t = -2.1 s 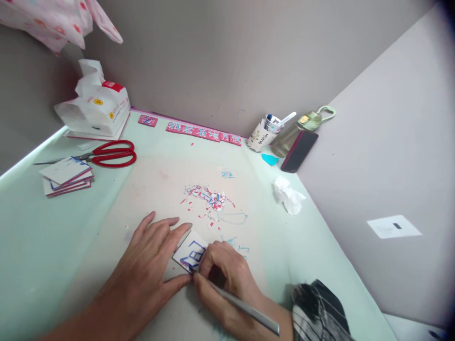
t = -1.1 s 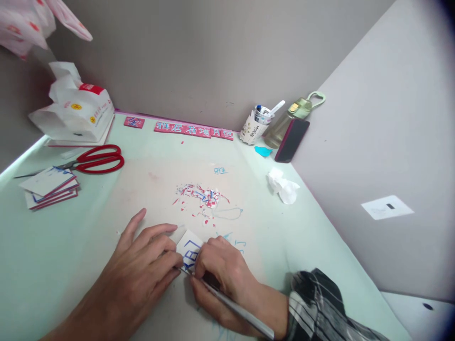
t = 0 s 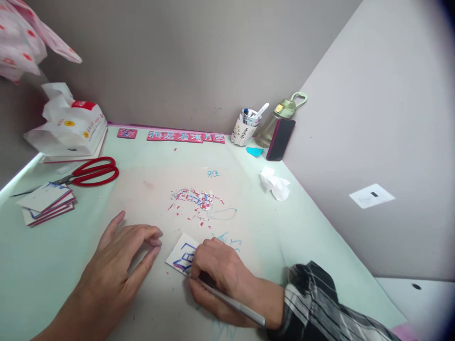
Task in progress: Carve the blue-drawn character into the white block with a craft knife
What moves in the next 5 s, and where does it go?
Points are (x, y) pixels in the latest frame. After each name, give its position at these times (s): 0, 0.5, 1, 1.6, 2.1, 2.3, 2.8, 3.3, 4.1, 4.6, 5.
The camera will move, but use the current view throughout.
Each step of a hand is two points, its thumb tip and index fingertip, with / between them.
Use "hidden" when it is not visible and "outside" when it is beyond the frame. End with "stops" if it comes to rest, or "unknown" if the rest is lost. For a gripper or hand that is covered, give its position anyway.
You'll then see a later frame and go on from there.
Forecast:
white block with blue character: (184, 256) (184, 256) (185, 254) (184, 258) (179, 268) (179, 268) (180, 270) (184, 273) stops
silver craft knife: (223, 297) (228, 269) (234, 259) (240, 251) (241, 265) (236, 268) (236, 275) (235, 277) (232, 285) (232, 288) (232, 289)
left hand: (154, 249)/(157, 244) (153, 250)/(166, 243) (167, 265)/(184, 230) (168, 276)/(183, 236) (174, 279)/(182, 246) (176, 280)/(182, 247) (178, 282)/(182, 251) (183, 286)/(182, 266) (175, 287)/(183, 267) stops
right hand: (193, 281)/(198, 290) (198, 270)/(208, 270) (201, 252)/(213, 256) (208, 241)/(219, 247) (211, 257)/(221, 261) (206, 261)/(216, 264) (207, 262)/(216, 269) (206, 263)/(215, 269) (203, 266)/(212, 273) (201, 269)/(211, 276) (200, 270)/(211, 279)

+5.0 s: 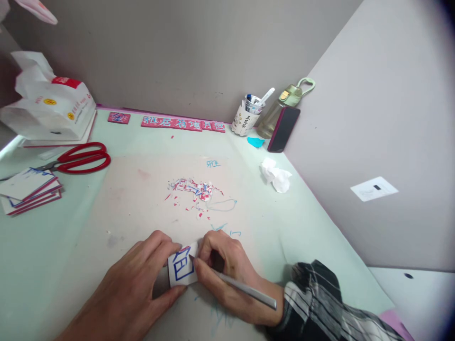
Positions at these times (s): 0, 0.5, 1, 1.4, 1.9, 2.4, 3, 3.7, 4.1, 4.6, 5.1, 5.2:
white block with blue character: (183, 265) (184, 266) (179, 269) (183, 269) (186, 270) (187, 271) (180, 278) (174, 272) stops
silver craft knife: (232, 281) (231, 283) (231, 270) (232, 271) (232, 273) (232, 273) (230, 275) (236, 264) (234, 266) (234, 271) stops
left hand: (175, 277)/(181, 260) (176, 276)/(182, 259) (168, 278)/(185, 249) (181, 262)/(189, 256) (176, 259)/(197, 251) (177, 254)/(193, 256) (172, 261)/(184, 260) (174, 276)/(172, 234) (165, 277)/(182, 240) (170, 273)/(184, 242) stops
right hand: (200, 262)/(211, 271) (199, 263)/(211, 272) (198, 266)/(209, 268) (200, 267)/(210, 270) (202, 268)/(213, 271) (201, 268)/(211, 270) (197, 276)/(210, 275) (205, 268)/(215, 265) (202, 271)/(213, 268) (203, 274)/(214, 273) stops

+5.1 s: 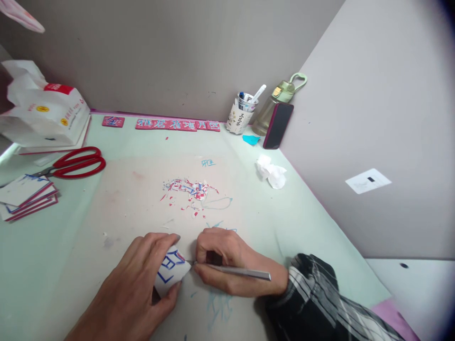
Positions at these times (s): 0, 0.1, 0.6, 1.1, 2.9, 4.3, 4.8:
white block with blue character: (171, 270) (170, 270) (170, 271) (169, 275) (183, 288) (181, 295) (186, 289)
silver craft knife: (229, 270) (229, 269) (229, 278) (229, 282) (230, 286) (225, 280) (226, 282)
left hand: (168, 271)/(179, 242) (168, 271)/(179, 242) (170, 272)/(181, 247) (158, 286)/(176, 251) (172, 267)/(185, 271) (169, 272)/(168, 255) (169, 288)/(185, 241)
right hand: (202, 270)/(213, 270) (202, 271)/(213, 270) (200, 270)/(210, 275) (199, 270)/(210, 276) (195, 270)/(206, 279) (190, 274)/(203, 281) (192, 274)/(203, 281)

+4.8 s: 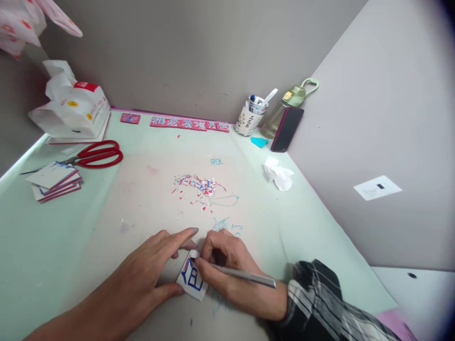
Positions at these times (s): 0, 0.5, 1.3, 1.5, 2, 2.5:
white block with blue character: (194, 276) (195, 266) (194, 270) (194, 270) (199, 272) (199, 272)
silver craft knife: (232, 272) (234, 291) (234, 291) (233, 289) (237, 267) (238, 265)
left hand: (177, 275)/(194, 232) (179, 271)/(193, 242) (177, 250)/(189, 262) (174, 254)/(185, 263) (166, 244)/(169, 249) (164, 239)/(168, 242)
right hand: (200, 262)/(211, 268) (198, 265)/(208, 276) (200, 266)/(210, 276) (201, 266)/(211, 277) (203, 264)/(217, 267) (205, 251)/(213, 255)

